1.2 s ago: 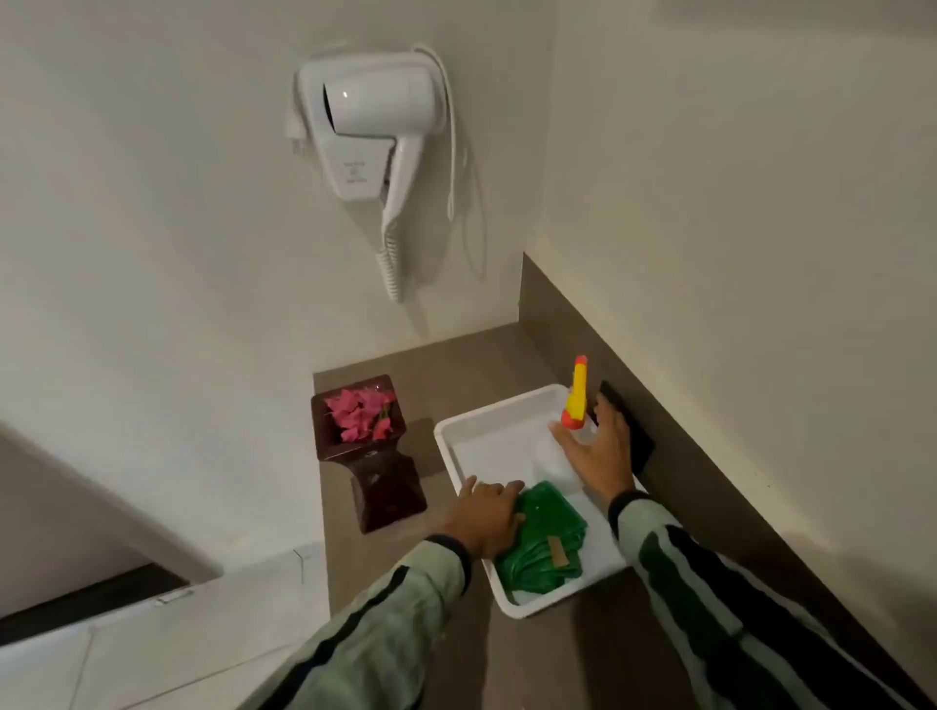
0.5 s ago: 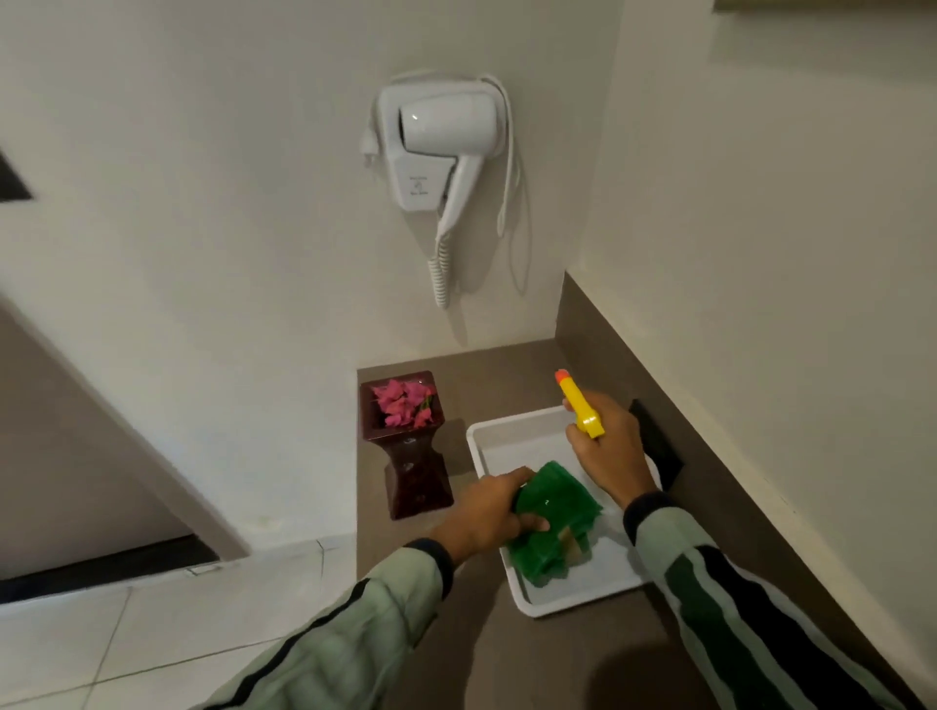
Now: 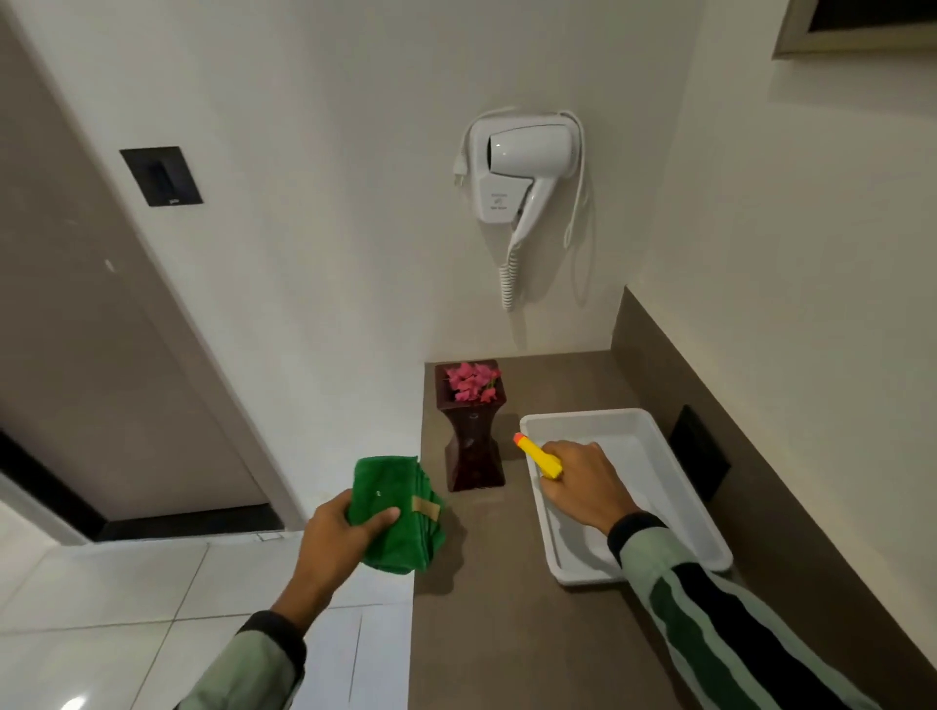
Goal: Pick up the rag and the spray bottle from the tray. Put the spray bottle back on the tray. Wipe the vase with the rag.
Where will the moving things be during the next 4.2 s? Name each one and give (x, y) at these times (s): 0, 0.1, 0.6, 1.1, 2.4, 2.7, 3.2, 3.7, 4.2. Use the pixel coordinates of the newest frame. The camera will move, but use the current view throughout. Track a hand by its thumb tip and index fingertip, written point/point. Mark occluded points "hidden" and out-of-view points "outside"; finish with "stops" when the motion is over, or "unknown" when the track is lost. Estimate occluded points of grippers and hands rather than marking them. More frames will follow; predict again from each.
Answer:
green rag: (395, 512) (382, 518) (426, 492) (440, 503) (463, 429) (432, 454) (464, 461) (489, 450) (436, 474)
white spray bottle with yellow nozzle: (564, 487) (565, 493) (637, 454) (635, 453) (630, 447) stops
left hand: (397, 511)/(386, 497) (384, 516)/(371, 503) (424, 510)/(411, 484) (423, 532)/(421, 487) (462, 400)/(452, 356) (463, 401)/(455, 357) (464, 402)/(455, 358) (463, 402)/(454, 357) (459, 390)/(443, 348)
right hand: (544, 469)/(552, 481) (549, 476)/(562, 493) (621, 417)/(628, 418) (600, 436)/(648, 429) (439, 455)/(486, 423) (425, 478)/(448, 443) (443, 472)/(474, 457) (478, 461)/(516, 441) (434, 488)/(454, 454)

